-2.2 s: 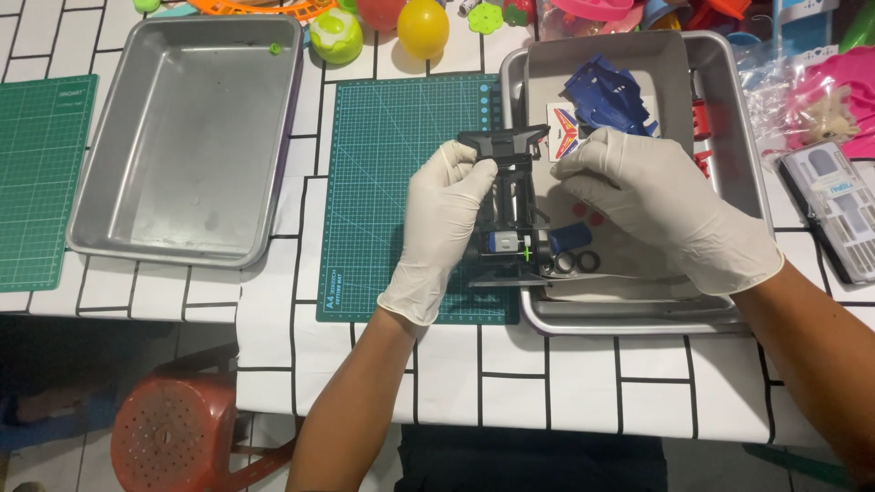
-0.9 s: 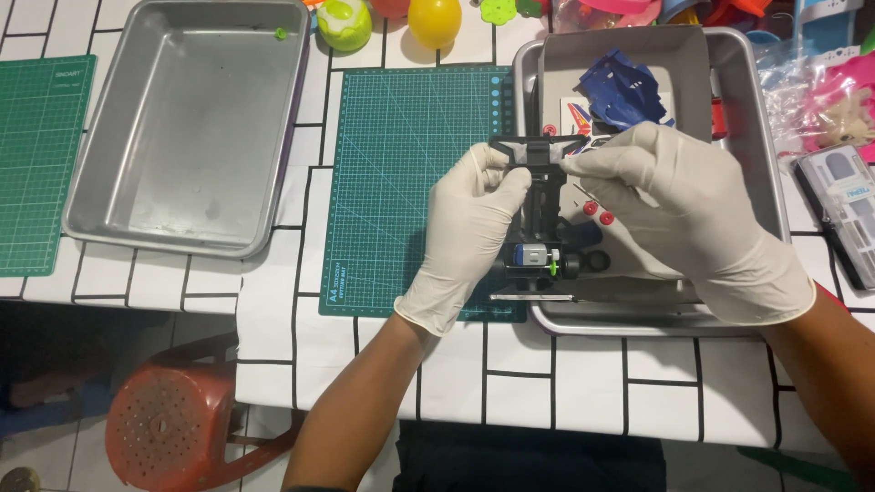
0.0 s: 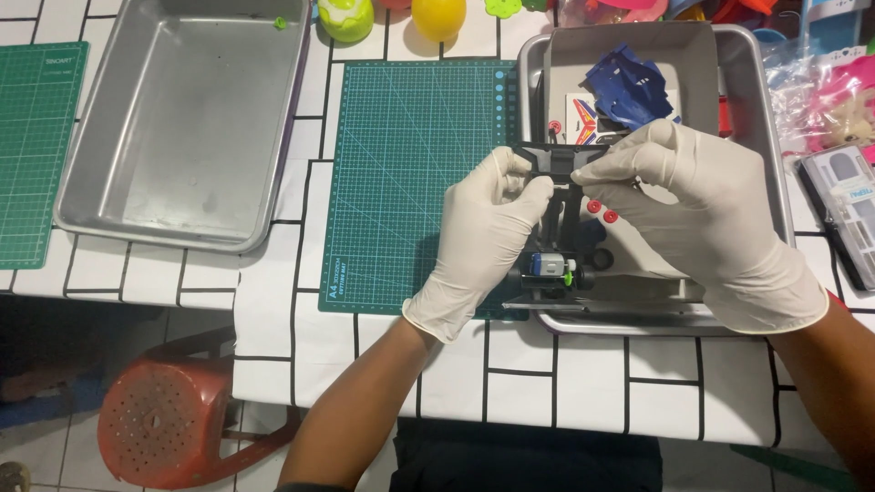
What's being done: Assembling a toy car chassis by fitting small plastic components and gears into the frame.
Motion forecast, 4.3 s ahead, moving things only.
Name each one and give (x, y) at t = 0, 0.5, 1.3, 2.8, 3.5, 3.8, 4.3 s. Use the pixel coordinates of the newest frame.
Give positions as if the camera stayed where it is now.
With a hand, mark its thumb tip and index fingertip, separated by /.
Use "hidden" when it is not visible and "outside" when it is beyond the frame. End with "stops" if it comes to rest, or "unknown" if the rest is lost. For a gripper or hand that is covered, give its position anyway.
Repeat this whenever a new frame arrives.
black toy car chassis: (556, 225) (559, 233) (557, 233) (561, 228) (553, 214) (534, 199) (525, 197)
left hand: (544, 183)/(533, 188) (551, 189)/(540, 195) (548, 189)/(539, 191) (551, 188)/(540, 189) (539, 174)/(532, 174) (513, 159)/(503, 162) (505, 158)/(494, 158)
right hand: (581, 187)/(586, 174) (572, 186)/(576, 186) (576, 184)/(582, 179) (601, 180)/(618, 156) (613, 162)/(642, 75) (637, 148)/(637, 126) (643, 190)/(683, 185)

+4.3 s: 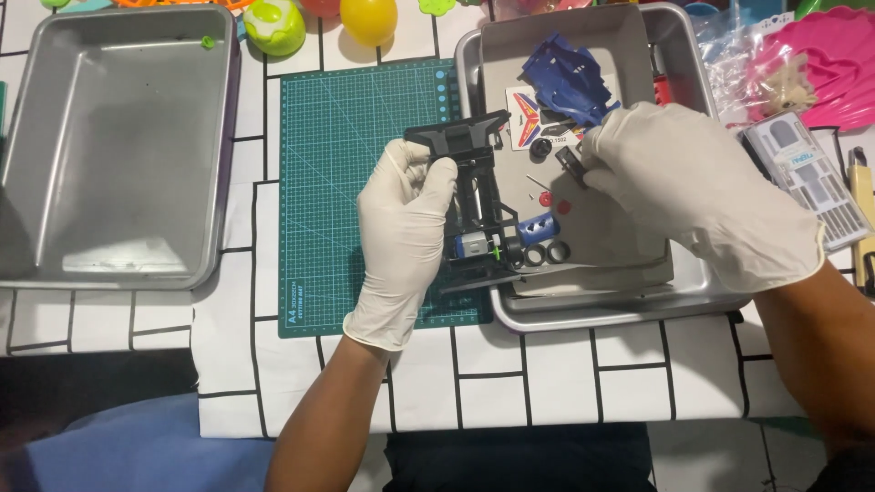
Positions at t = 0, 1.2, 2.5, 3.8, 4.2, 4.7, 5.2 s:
black toy car chassis: (473, 200) (481, 214) (495, 221) (513, 234) stops
small black plastic gear cover: (571, 165) (581, 157) (499, 174) (511, 182) (515, 180) hidden hidden
left hand: (448, 162)/(436, 164) (461, 164)/(454, 181) (474, 171)/(474, 181) (495, 194)/(499, 198) (497, 192)/(502, 190) (501, 189)/(509, 166) (508, 200)/(505, 178)
right hand: (594, 178)/(632, 169) (579, 184)/(568, 165) (527, 205)/(504, 187) (529, 187)/(523, 155) (533, 190)/(526, 150) (530, 181)/(505, 149) (522, 177)/(518, 148)

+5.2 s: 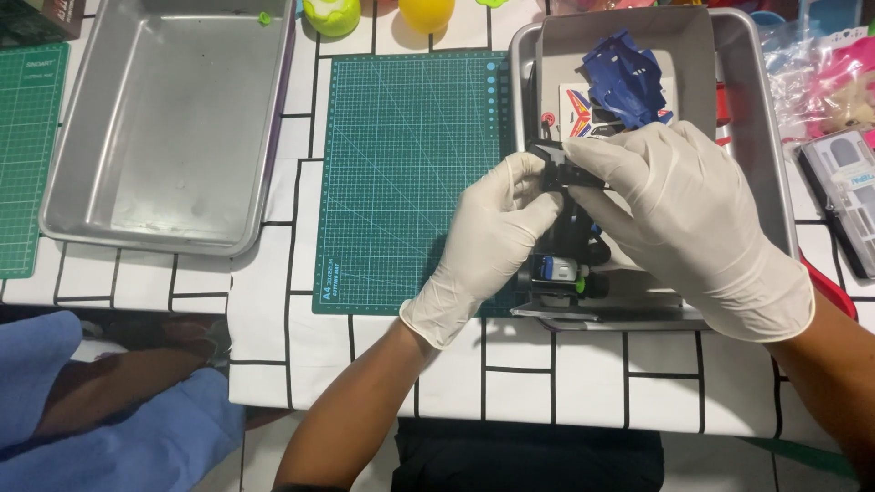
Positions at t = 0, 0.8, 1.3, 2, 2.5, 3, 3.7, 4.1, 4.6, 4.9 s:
left hand: (558, 195)/(556, 172) (554, 205)/(565, 186) (557, 197)/(558, 193) (542, 195)/(552, 178) (542, 196)/(551, 179) (546, 196)/(558, 179) (544, 196)/(556, 175) (547, 172)/(545, 192) (539, 169)/(532, 195) (537, 170)/(526, 195)
right hand: (575, 173)/(578, 143) (564, 187)/(566, 180) (564, 184)/(562, 177) (588, 180)/(574, 171) (578, 169)/(572, 168) (593, 167)/(576, 169) (589, 179)/(568, 173) (594, 180)/(566, 172) (588, 181)/(556, 175) (586, 182)/(556, 171)

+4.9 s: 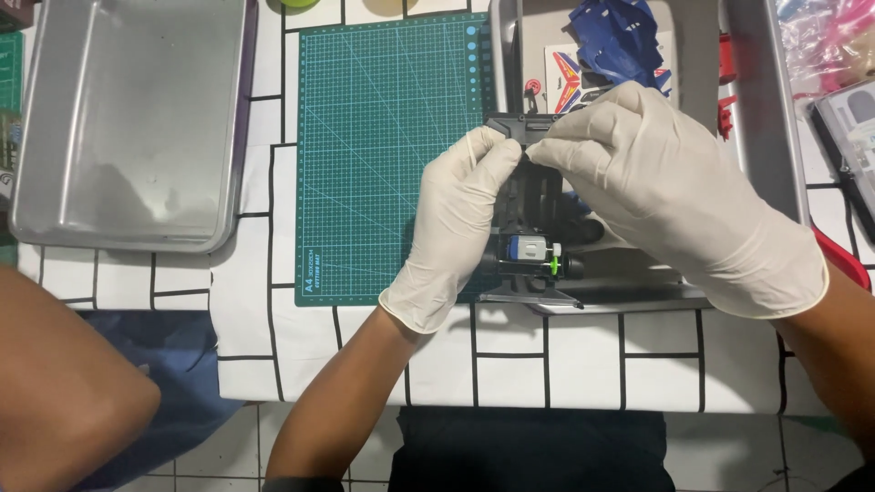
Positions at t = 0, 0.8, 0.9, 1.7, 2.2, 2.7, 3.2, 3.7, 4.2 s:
left hand: (516, 143)/(505, 171) (510, 139)/(507, 141) (509, 140)/(507, 139) (518, 141)/(513, 152) (524, 151)/(520, 166) (525, 149)/(517, 167) (528, 149)/(526, 154) (528, 149)/(526, 160) (524, 145)/(516, 163)
right hand: (571, 153)/(537, 143) (578, 120)/(594, 112) (588, 114)/(627, 102) (568, 147)/(551, 95) (570, 152)/(573, 132) (574, 149)/(576, 127) (574, 150)/(562, 119) (577, 150)/(567, 112) (576, 145)/(559, 108)

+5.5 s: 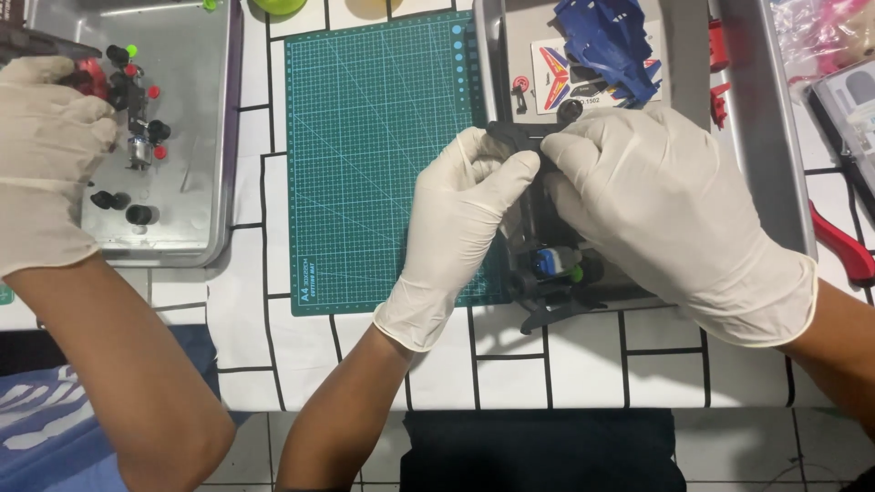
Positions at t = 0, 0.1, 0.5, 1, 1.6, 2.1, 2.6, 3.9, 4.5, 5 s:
black toy car chassis: (543, 219) (541, 217) (544, 188) (535, 184) (531, 192) (558, 162) (524, 146) (485, 123) (505, 142) (508, 143)
thin metal axle rod: hidden hidden hidden hidden hidden hidden (575, 154) hidden (590, 82) (596, 77)
left hand: (533, 155)/(520, 162) (527, 153)/(517, 161) (518, 150)/(509, 150) (501, 145)/(488, 134) (500, 135)/(491, 135) (550, 181)/(549, 119) (512, 154)/(517, 107) (464, 124)/(446, 53) (486, 134)/(485, 62) (491, 143)/(474, 61)
right hand: (568, 148)/(571, 148) (563, 157)/(567, 144) (561, 136)/(564, 122) (578, 136)/(569, 106) (571, 161)/(557, 52) (582, 113)/(588, 42) (637, 65)/(643, 0) (658, 114)/(637, 109) (662, 87)/(645, 97) (663, 72)/(642, 80)

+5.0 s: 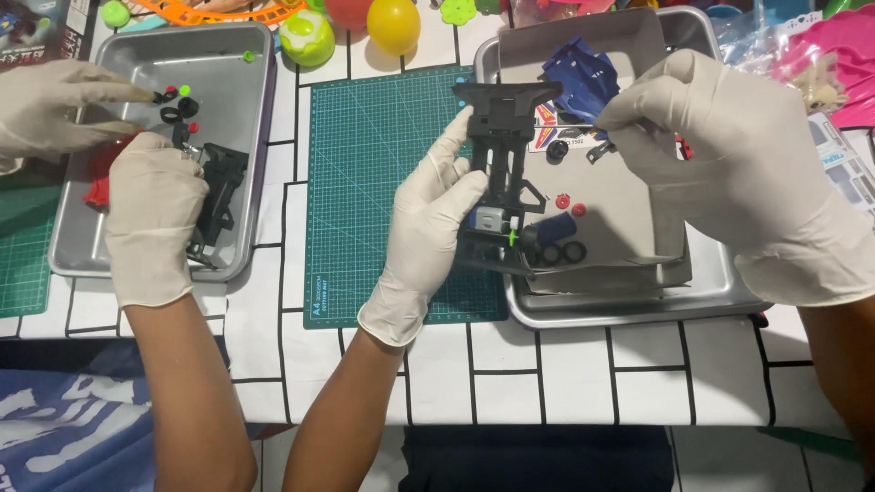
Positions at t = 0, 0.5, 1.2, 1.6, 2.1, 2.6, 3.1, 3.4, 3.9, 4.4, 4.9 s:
black toy car chassis: (499, 178) (523, 183) (526, 187) (527, 183) (526, 182) (523, 182) (521, 182) (485, 163) stops
left hand: (484, 177)/(470, 111) (500, 189)/(487, 115) (505, 191)/(490, 118) (505, 191)/(491, 118) (499, 188)/(476, 109) (497, 190)/(480, 117) (496, 189)/(477, 121) (465, 171)/(437, 106) stops
right hand: (625, 123)/(606, 129) (595, 126)/(584, 137) (599, 125)/(582, 137) (599, 119)/(584, 137) (575, 122)/(578, 117) (579, 128)/(576, 128) (575, 129)/(575, 127) (576, 185)/(580, 180) (583, 202)/(561, 212) (580, 222)/(561, 215) (575, 195)/(556, 219)

